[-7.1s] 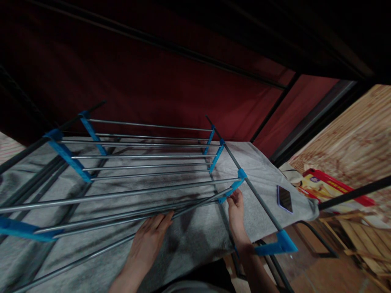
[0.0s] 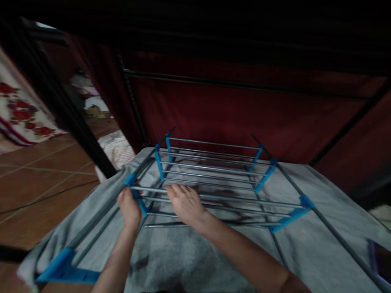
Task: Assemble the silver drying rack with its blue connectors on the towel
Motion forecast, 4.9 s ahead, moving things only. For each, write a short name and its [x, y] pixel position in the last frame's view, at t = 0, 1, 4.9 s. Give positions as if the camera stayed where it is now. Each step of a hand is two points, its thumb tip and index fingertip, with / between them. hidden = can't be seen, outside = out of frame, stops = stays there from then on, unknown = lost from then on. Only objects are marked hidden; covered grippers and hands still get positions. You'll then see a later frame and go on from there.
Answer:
left hand: [130, 187]/[139, 188] [129, 188]/[141, 188] [169, 271]/[172, 244]

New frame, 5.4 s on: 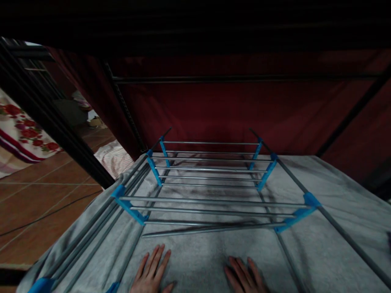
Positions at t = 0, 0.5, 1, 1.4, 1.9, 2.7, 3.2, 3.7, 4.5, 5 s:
left hand: [170, 280]/[171, 253] [168, 276]/[170, 253] [169, 274]/[171, 249] [172, 277]/[171, 247] [164, 290]/[172, 248] [160, 284]/[173, 247] outside/[173, 243] [166, 239]/[165, 235] [155, 217]/[161, 214] [144, 216]/[146, 215]
right hand: [234, 287]/[227, 270] outside/[225, 268] outside/[224, 265] outside/[225, 263] outside/[225, 261] outside/[237, 280] outside [251, 258]/[248, 248] [229, 226]/[227, 223] [230, 223]/[228, 221]

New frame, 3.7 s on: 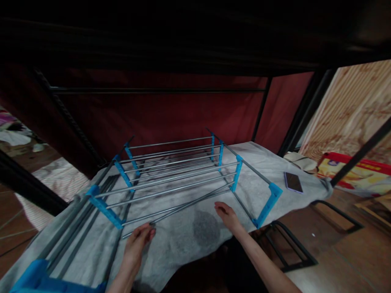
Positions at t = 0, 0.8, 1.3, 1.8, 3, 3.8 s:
left hand: [149, 229]/[148, 227] [134, 212]/[139, 209] [122, 215]/[124, 215] [122, 214]/[126, 218] [93, 214]/[112, 216] [88, 218]/[113, 215]
right hand: [217, 209]/[215, 206] [199, 196]/[199, 196] [200, 195]/[200, 196] [179, 213]/[176, 209] [179, 207]/[166, 205] [179, 206]/[167, 205]

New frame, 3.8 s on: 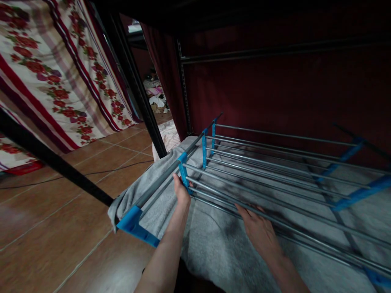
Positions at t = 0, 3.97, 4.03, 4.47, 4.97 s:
silver drying rack with blue connectors: [257, 181] [278, 181] [278, 181] [278, 181] [291, 181]
left hand: [173, 173]/[188, 181] [242, 212]/[244, 203] [249, 215]/[251, 205] [252, 216]/[256, 211] [257, 229]/[254, 216]
right hand: [249, 218]/[234, 205] [312, 232]/[302, 227] [315, 233]/[305, 227] [357, 272]/[340, 246] outside

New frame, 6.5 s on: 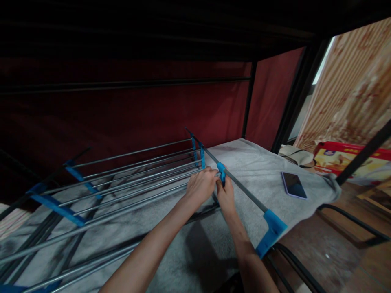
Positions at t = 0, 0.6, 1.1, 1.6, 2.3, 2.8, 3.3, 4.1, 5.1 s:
silver drying rack with blue connectors: [153, 187] [151, 187] [150, 188] [151, 188] [136, 202] [127, 207] [127, 207] [143, 195] [146, 196]
silver metal rod: [141, 203] [139, 203] [138, 204] [136, 205] [118, 217] stops
left hand: [217, 177]/[218, 178] [216, 177]/[217, 178] [216, 178]/[216, 179] [216, 178]/[216, 181] [205, 212]/[211, 201] [142, 248]/[147, 238] [142, 248]/[150, 238] [133, 246]/[147, 231] [134, 245]/[148, 229]
right hand: [218, 179]/[218, 170] [217, 179]/[217, 169] [217, 179]/[216, 170] [216, 180]/[217, 170] [218, 187]/[226, 176] [181, 223]/[175, 222] [175, 230]/[170, 226] [218, 201]/[219, 192] [219, 200]/[220, 196]

